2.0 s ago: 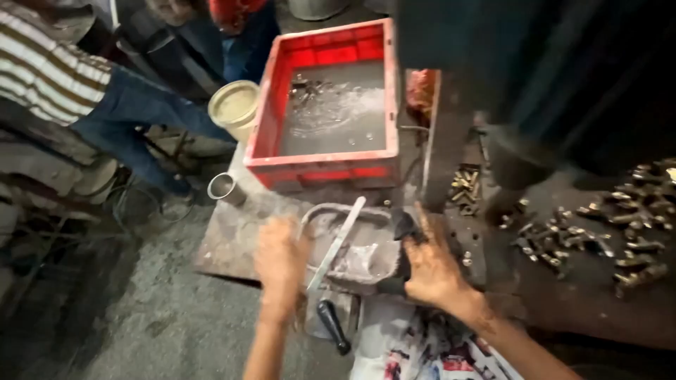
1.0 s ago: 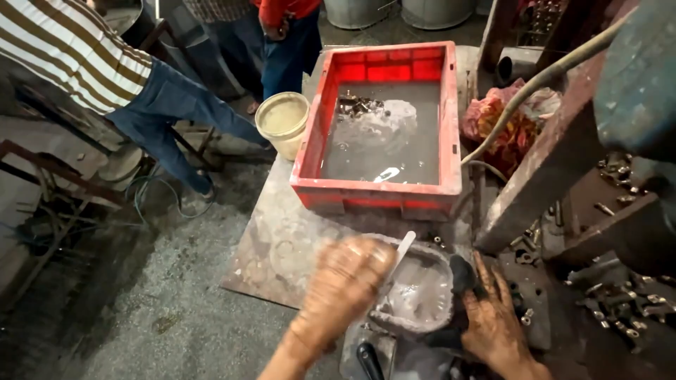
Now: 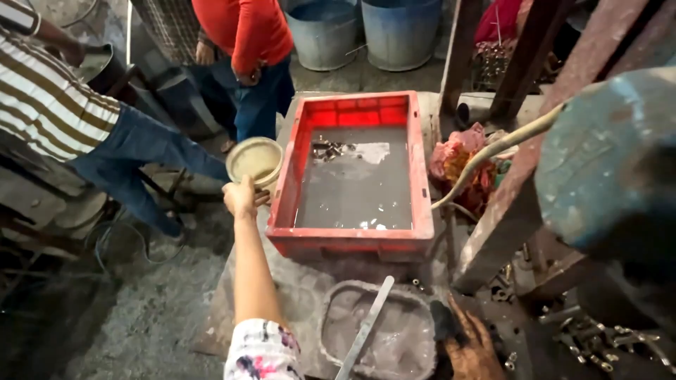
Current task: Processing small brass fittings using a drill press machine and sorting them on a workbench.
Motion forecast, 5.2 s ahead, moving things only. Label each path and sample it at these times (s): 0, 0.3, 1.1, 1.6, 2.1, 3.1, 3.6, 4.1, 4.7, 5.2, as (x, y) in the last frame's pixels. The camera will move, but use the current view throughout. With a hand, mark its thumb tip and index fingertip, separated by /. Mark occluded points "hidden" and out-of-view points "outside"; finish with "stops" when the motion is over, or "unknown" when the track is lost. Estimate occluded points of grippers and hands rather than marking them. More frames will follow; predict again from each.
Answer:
cream plastic bucket: (256, 166) (232, 146) (385, 310) (198, 329) (219, 325) stops
flat metal mixing strip: (364, 329) (364, 329) (364, 329) (364, 329) (364, 329) (399, 367) (406, 378) outside (357, 342) (399, 342)
left hand: (248, 172)/(248, 181) (212, 169)/(196, 169) outside/(375, 363) outside/(167, 374) (251, 351)/(205, 353) outside/(381, 371) (341, 366)/(355, 355) outside outside/(348, 347) (371, 373)/(389, 344)
right hand: (447, 358)/(446, 329) (465, 370)/(450, 331) (464, 372)/(456, 335) (460, 363)/(451, 327) (461, 360)/(453, 328) (456, 358)/(452, 323) (459, 362)/(454, 327) (457, 356)/(453, 327) stops

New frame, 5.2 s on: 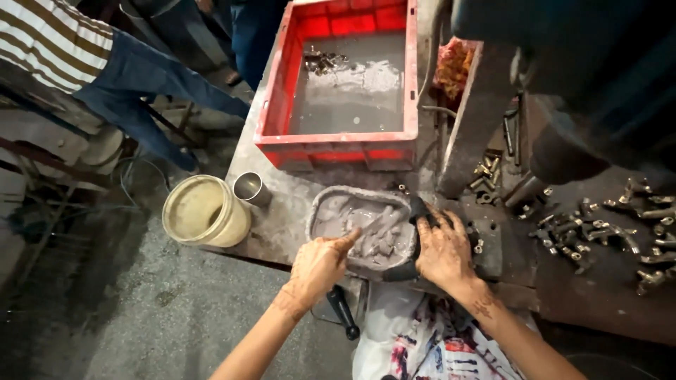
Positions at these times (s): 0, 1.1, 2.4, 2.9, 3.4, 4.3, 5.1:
flat metal mixing strip: (367, 227) (372, 246) (318, 235) (379, 261) (354, 233) (346, 250) (336, 241)
left hand: (342, 253)/(360, 230) (352, 275)/(364, 251) (298, 232)/(303, 226) (353, 293)/(371, 272) (338, 264)/(345, 235) (332, 269)/(341, 255) (297, 235)/(322, 232)

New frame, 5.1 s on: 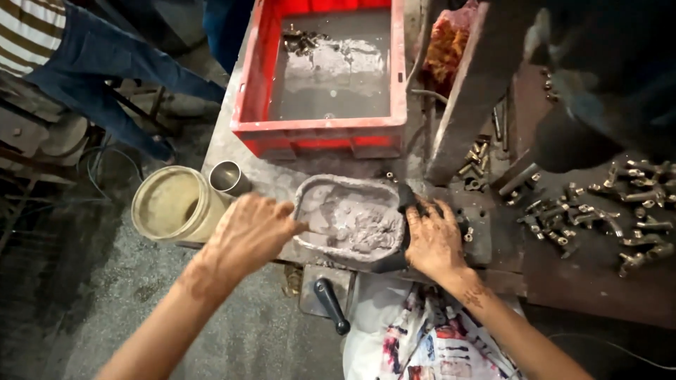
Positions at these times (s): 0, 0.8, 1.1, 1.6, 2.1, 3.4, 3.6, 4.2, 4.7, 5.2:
small steel cup: (228, 177) (228, 177) (228, 177) (228, 177) (228, 177) (228, 177) (228, 177) (228, 177) (228, 177) (230, 161)
flat metal mixing strip: (320, 231) (343, 221) (363, 235) (342, 216) (350, 253) (329, 236) (359, 250) (370, 222) (329, 244) (329, 244)
left hand: (279, 226)/(305, 223) (326, 258)/(331, 229) (346, 271)/(359, 242) (329, 257)/(336, 219) (314, 257)/(342, 240) (308, 230)/(315, 230) (332, 254)/(350, 243) (346, 252)/(357, 229) (299, 211)/(302, 202) (215, 143)/(213, 144)

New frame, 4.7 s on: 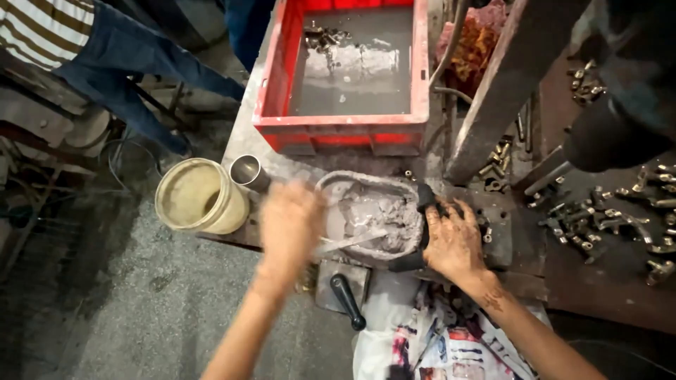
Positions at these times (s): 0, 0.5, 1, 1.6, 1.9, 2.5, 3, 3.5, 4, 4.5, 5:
small steel cup: (248, 172) (254, 156) (288, 122) (332, 80) (372, 178) (307, 170) (281, 184) stops
flat metal mixing strip: (349, 242) (349, 242) (349, 242) (349, 242) (349, 242) (349, 242) (349, 242) (356, 247) (374, 255) (383, 214) (375, 213)
left hand: (319, 206)/(322, 197) (238, 138)/(236, 139) (325, 77)/(326, 82) (321, 77)/(321, 61) (363, 178)/(373, 156) (298, 174)/(296, 161) (298, 205)/(293, 199) (328, 254)/(333, 240) (340, 270)/(358, 254) (361, 244)/(373, 220) (348, 243)/(366, 214)

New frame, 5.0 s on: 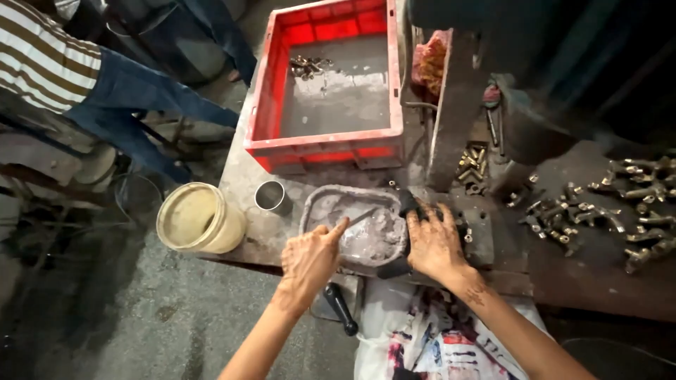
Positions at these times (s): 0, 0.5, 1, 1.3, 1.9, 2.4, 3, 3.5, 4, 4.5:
flat metal mixing strip: (358, 218) (339, 253) (365, 215) (360, 234) (361, 217) (363, 248) (360, 251) (357, 227) (365, 226) (357, 253)
left hand: (333, 247)/(347, 219) (304, 243)/(331, 244) (339, 236)/(357, 216) (325, 251)/(353, 235) (336, 243)/(351, 220) (326, 268)/(351, 248) (322, 264)/(351, 246) (331, 241)/(343, 228) (330, 241)/(350, 223) (320, 264)/(346, 245)

